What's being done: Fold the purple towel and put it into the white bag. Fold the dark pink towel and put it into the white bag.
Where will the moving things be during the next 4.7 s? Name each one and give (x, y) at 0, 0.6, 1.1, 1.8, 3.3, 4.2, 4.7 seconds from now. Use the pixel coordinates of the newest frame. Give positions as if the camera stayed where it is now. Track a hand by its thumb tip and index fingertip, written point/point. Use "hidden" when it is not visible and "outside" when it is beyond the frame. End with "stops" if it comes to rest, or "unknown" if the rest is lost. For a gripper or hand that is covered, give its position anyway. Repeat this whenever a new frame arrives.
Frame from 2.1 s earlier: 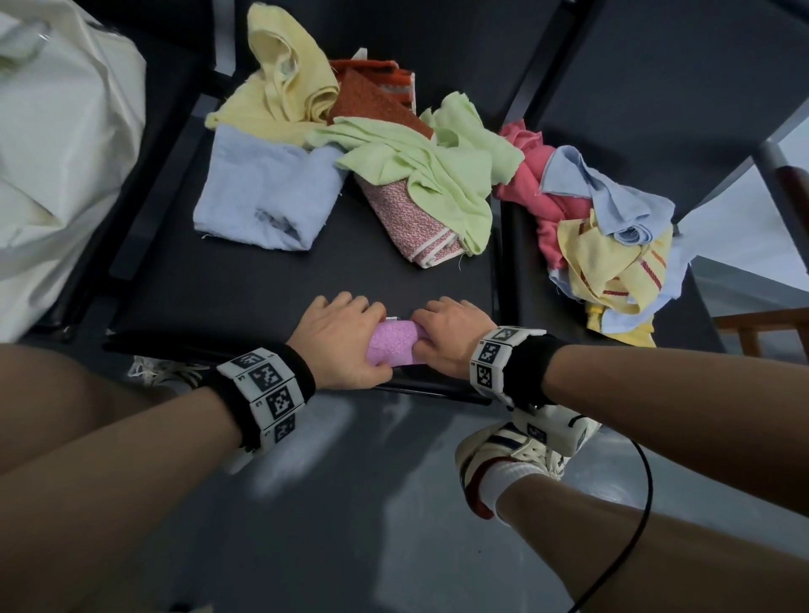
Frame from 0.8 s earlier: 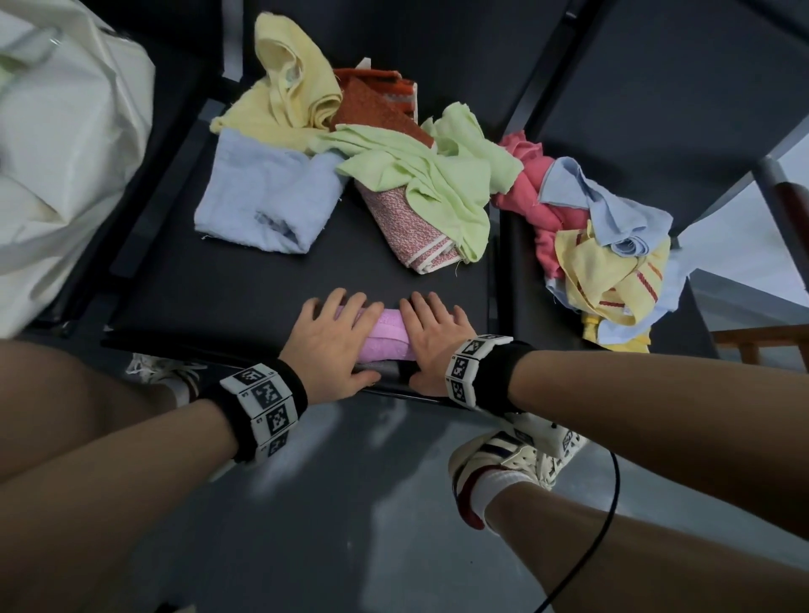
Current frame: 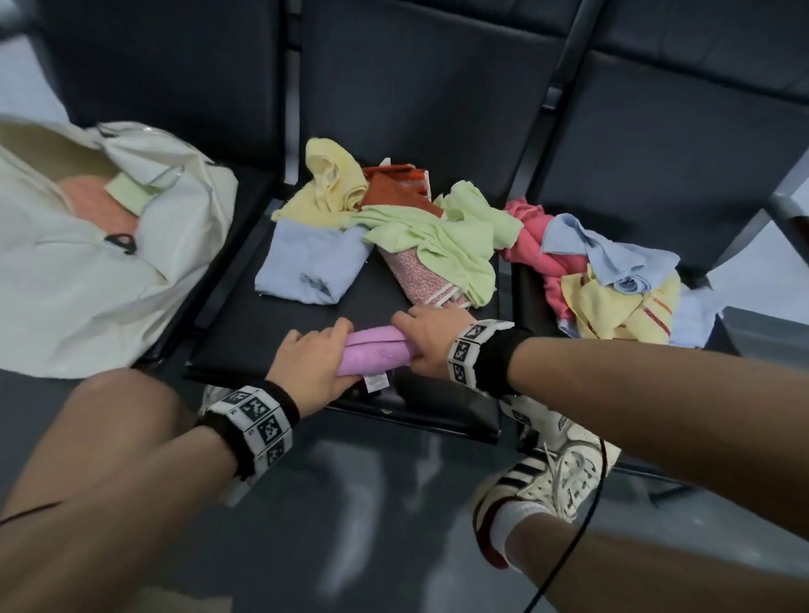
purple towel: (374, 350) (287, 239) (112, 163) (103, 208) (97, 197) stops
left hand: (367, 371)/(349, 338) (250, 267)/(247, 245) (111, 218)/(93, 231) (117, 206)/(95, 227) (112, 242)/(109, 229) (377, 301)/(389, 263) (426, 323)/(442, 297)
right hand: (406, 358)/(401, 326) (330, 241)/(321, 196) (221, 183)/(198, 134) (172, 237)/(139, 207) (237, 273)/(182, 230) (440, 325)/(418, 284) (460, 349)/(439, 301)

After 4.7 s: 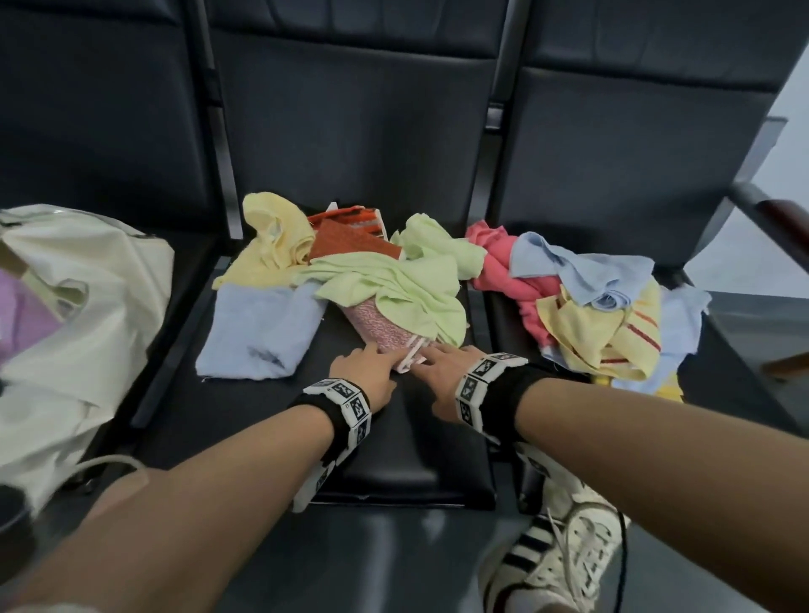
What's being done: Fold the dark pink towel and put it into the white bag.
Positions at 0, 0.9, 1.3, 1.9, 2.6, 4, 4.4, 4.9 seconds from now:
dark pink patterned towel: (384, 331) (392, 327) (401, 264) (381, 281) (454, 398) (341, 462) (298, 407) (332, 387)
left hand: (395, 380)/(409, 346) (377, 250)/(387, 243) (295, 184)/(303, 175) (377, 133)/(377, 129) (409, 239)/(384, 42) (272, 262)/(307, 295) unknown
right hand: (435, 408)/(405, 354) (398, 267)/(408, 277) (465, 156)/(463, 177) (503, 12)/(454, 28) (627, 36)/(570, 98) unknown

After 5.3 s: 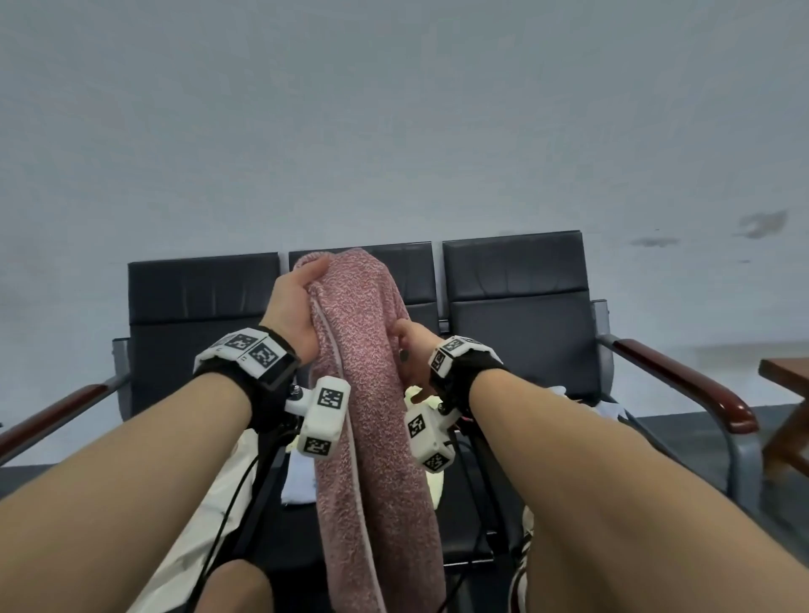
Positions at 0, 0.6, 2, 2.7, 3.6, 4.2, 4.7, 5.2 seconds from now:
dark pink patterned towel: (374, 430) (378, 447) (363, 405) (348, 391) (362, 400) (362, 411) (367, 408) (366, 416)
left hand: (336, 262)/(359, 266) (343, 310)/(351, 316) (331, 336)/(331, 363) (323, 354)/(310, 358) (332, 339)/(338, 344) (319, 348)/(313, 364) (314, 381)/(313, 382) (306, 376)/(303, 401)
right hand: (383, 340)/(391, 360) (389, 320)/(408, 331) (382, 305)/(397, 339) (383, 313)/(391, 326) (396, 303)/(417, 330) (395, 317)/(411, 329) (393, 317)/(414, 333) (383, 322)/(401, 332)

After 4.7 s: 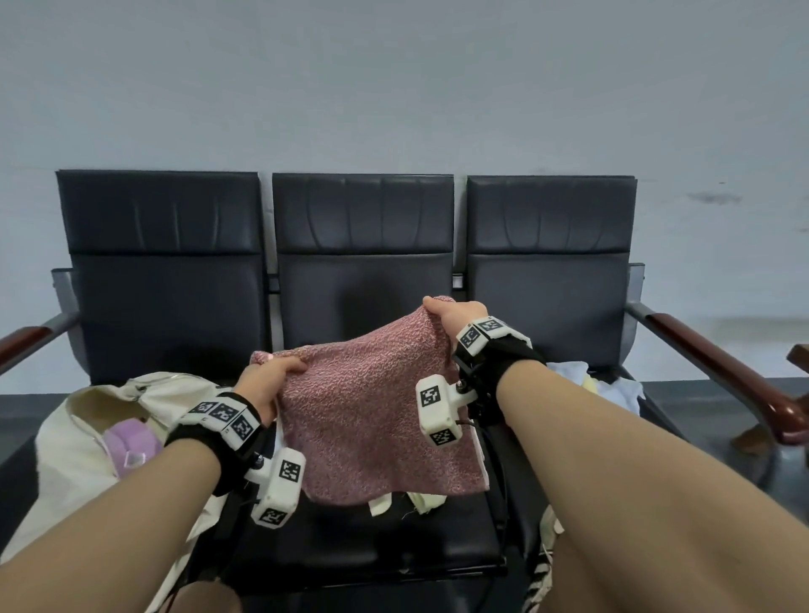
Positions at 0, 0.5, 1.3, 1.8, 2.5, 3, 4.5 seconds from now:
dark pink patterned towel: (377, 411) (375, 418) (347, 417) (353, 412) (330, 416) (322, 426) (337, 404)
left hand: (308, 370)/(307, 368) (297, 361)/(293, 383) (280, 343)/(285, 361) (262, 396)/(268, 409) (245, 359)/(264, 363) (205, 353)/(221, 353) (222, 335)/(228, 346)
right hand: (419, 297)/(441, 315) (404, 303)/(425, 313) (386, 299)/(404, 307) (398, 279)/(401, 296) (409, 276)/(421, 301) (418, 311)/(422, 333) (430, 308)/(454, 322)

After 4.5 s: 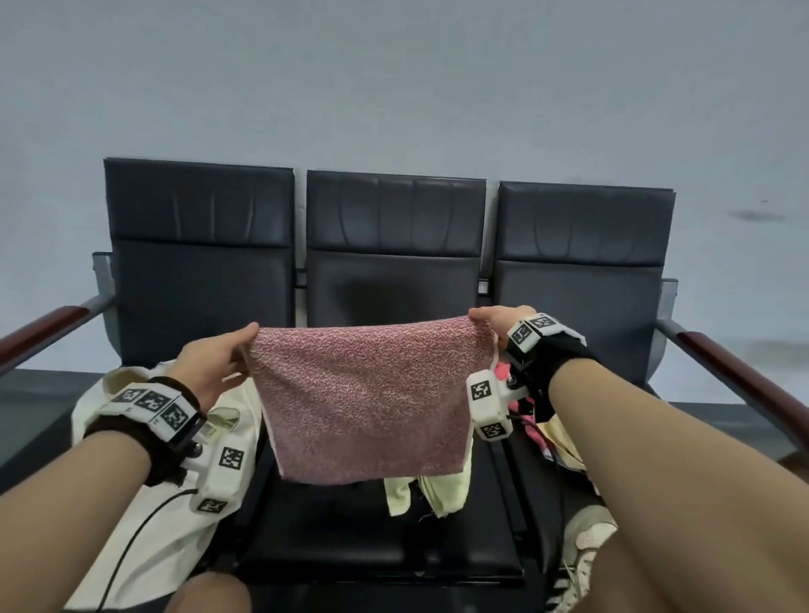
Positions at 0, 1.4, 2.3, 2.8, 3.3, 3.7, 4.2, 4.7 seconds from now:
dark pink patterned towel: (368, 399) (382, 411) (384, 350) (386, 462) (378, 480) (358, 484) (355, 494) (362, 491)
left hand: (261, 324)/(265, 336) (262, 317)/(257, 321) (278, 343)/(293, 343) (294, 531)/(297, 536) (290, 538)/(274, 529) (296, 532)/(288, 534) (297, 528)/(286, 529) (292, 527)/(292, 518)
right hand: (464, 311)/(488, 326) (508, 315)/(503, 317) (494, 318)/(479, 332) (477, 511)/(470, 522) (437, 486)/(444, 504) (351, 438)/(362, 447) (316, 419)/(331, 424) (313, 427)/(326, 415)

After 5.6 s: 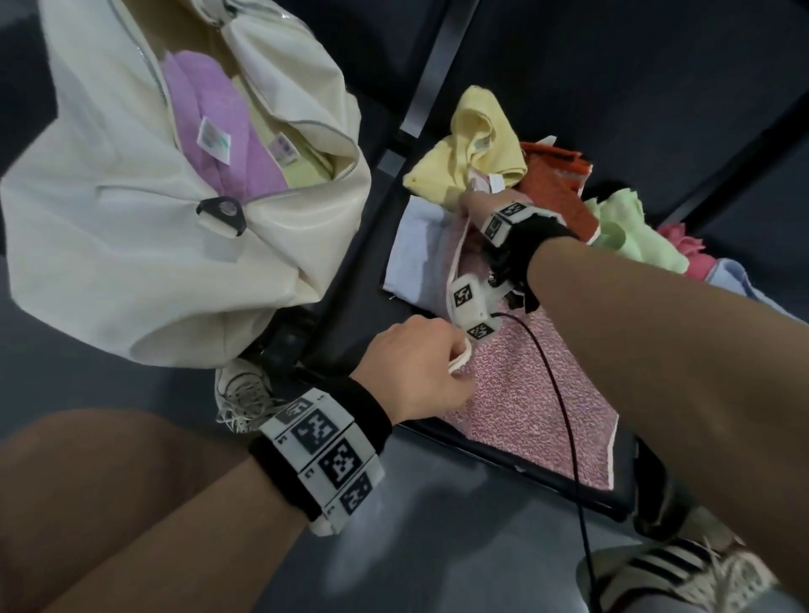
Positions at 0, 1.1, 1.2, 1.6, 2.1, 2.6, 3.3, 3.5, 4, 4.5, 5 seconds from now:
dark pink patterned towel: (531, 367) (583, 354) (594, 360) (604, 365) (599, 364) (595, 351) (589, 356) (593, 356) (596, 352) (592, 349) (600, 350)
left hand: (466, 376)/(450, 370) (652, 489)/(639, 467) (645, 491)/(635, 468) (619, 471)/(614, 459) (547, 463)/(562, 433) (554, 434)/(553, 427) (546, 430)/(547, 427) (556, 424)/(556, 426) (555, 443)/(562, 447) (532, 438)/(546, 428) (570, 414)/(567, 405)
right hand: (461, 198)/(474, 204) (660, 304)/(656, 304) (661, 312)/(656, 313) (690, 291)/(683, 300) (584, 451)/(588, 452) (564, 464)/(564, 439) (580, 452)/(571, 431) (579, 444)/(573, 435) (580, 450)/(566, 422) (578, 438)/(568, 420) (573, 430)/(569, 416)

